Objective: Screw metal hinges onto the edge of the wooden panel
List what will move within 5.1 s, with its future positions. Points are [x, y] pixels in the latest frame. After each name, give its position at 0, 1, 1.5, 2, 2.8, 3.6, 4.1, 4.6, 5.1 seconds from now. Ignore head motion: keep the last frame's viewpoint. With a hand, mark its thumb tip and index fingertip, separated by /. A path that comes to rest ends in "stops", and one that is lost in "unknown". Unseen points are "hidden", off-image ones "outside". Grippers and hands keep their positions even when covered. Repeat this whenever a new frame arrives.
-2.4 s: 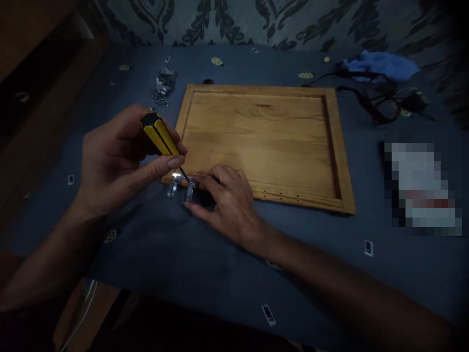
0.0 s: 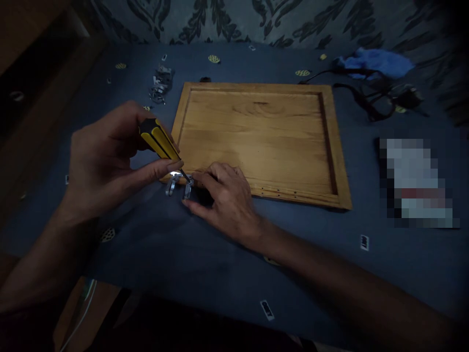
yellow and black screwdriver: [163, 145] [166, 145] [137, 121] [155, 137] [164, 141] [163, 148] [155, 136] [160, 140] [160, 143]
left hand: [184, 172]/[180, 136] [178, 173]/[192, 135] [168, 153]/[152, 114] [189, 163]/[160, 141] [185, 163]/[182, 138] [183, 175]/[186, 143] [186, 162]/[162, 137] [193, 159]/[166, 140] [181, 162]/[167, 143]

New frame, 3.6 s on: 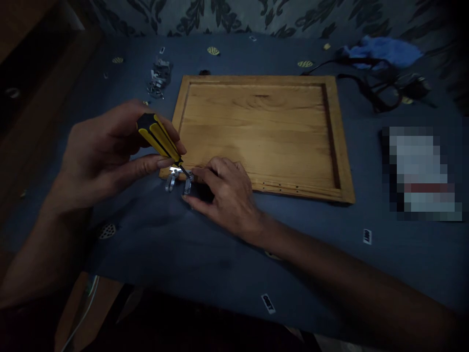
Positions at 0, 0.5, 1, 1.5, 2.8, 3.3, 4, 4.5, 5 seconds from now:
yellow and black screwdriver: [161, 140] [152, 128] [158, 132] [158, 136] hidden [164, 137] [157, 130] stops
left hand: [182, 168]/[185, 135] [186, 154]/[160, 129] [192, 152]/[164, 132] [181, 156]/[165, 137] unknown

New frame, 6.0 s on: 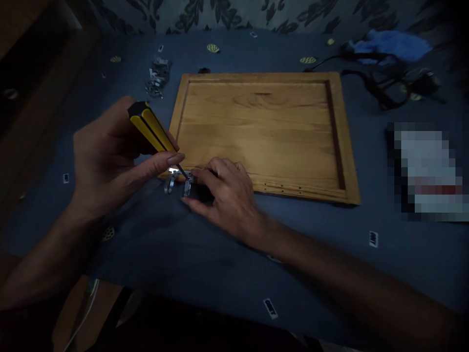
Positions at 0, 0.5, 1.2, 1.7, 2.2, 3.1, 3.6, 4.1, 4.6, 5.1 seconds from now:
yellow and black screwdriver: [154, 131] [156, 137] [159, 137] [161, 137] [161, 141] [137, 117] [150, 128] [152, 126] [149, 129] [147, 129]
left hand: [190, 161]/[173, 144] [187, 159]/[170, 148] [188, 166]/[178, 147] [187, 171]/[189, 142] [194, 165]/[184, 151] [176, 156]/[166, 110] [188, 158]/[163, 137] [194, 161]/[162, 130] [195, 156]/[162, 142] [193, 155]/[155, 143]

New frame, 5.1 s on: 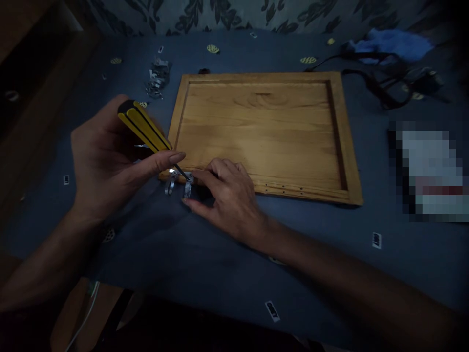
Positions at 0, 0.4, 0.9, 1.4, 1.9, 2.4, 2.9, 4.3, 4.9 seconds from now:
left hand: [193, 157]/[156, 145] [192, 160]/[161, 145] [194, 169]/[161, 146] [192, 164]/[166, 143] [189, 155]/[163, 139] [192, 168]/[161, 146] [194, 168]/[164, 145] [186, 170]/[179, 139] [185, 171]/[179, 139]

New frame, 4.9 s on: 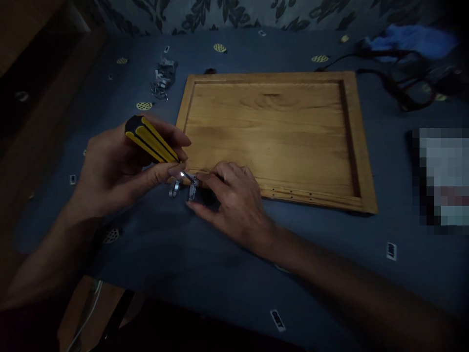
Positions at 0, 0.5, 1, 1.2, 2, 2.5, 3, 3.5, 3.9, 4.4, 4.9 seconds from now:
yellow and black screwdriver: [155, 142] [146, 127] [155, 133] [158, 139] [163, 145] [162, 145] [147, 136] [148, 131] [148, 129] [155, 134] [159, 137]
left hand: [190, 176]/[185, 144] [194, 158]/[172, 133] [198, 160]/[180, 141] [198, 165]/[182, 149] [194, 169]/[185, 151] [192, 173]/[186, 152] [187, 169]/[176, 144] [190, 159]/[173, 139] [186, 157]/[175, 135] [191, 159]/[179, 140] [193, 161]/[181, 142]

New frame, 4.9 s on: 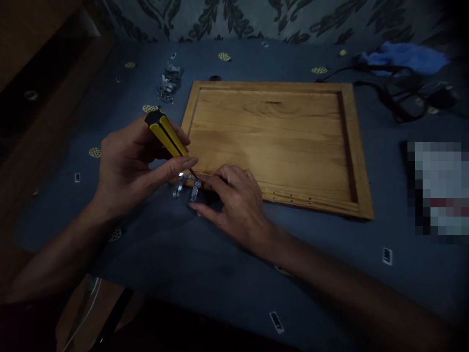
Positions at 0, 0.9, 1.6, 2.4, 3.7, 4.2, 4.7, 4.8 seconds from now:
yellow and black screwdriver: [169, 139] [173, 141] [152, 124] [152, 123] [216, 126] [210, 140] stops
left hand: [200, 163]/[191, 144] [202, 173]/[197, 149] [190, 150]/[179, 128] [187, 147]/[176, 127] [154, 94]/[159, 96] [165, 100]/[158, 89] stops
right hand: [190, 199]/[198, 180] [190, 199]/[198, 181] [190, 199]/[197, 180] [189, 199]/[200, 171] [222, 140]/[216, 126] [224, 150]/[220, 149] stops

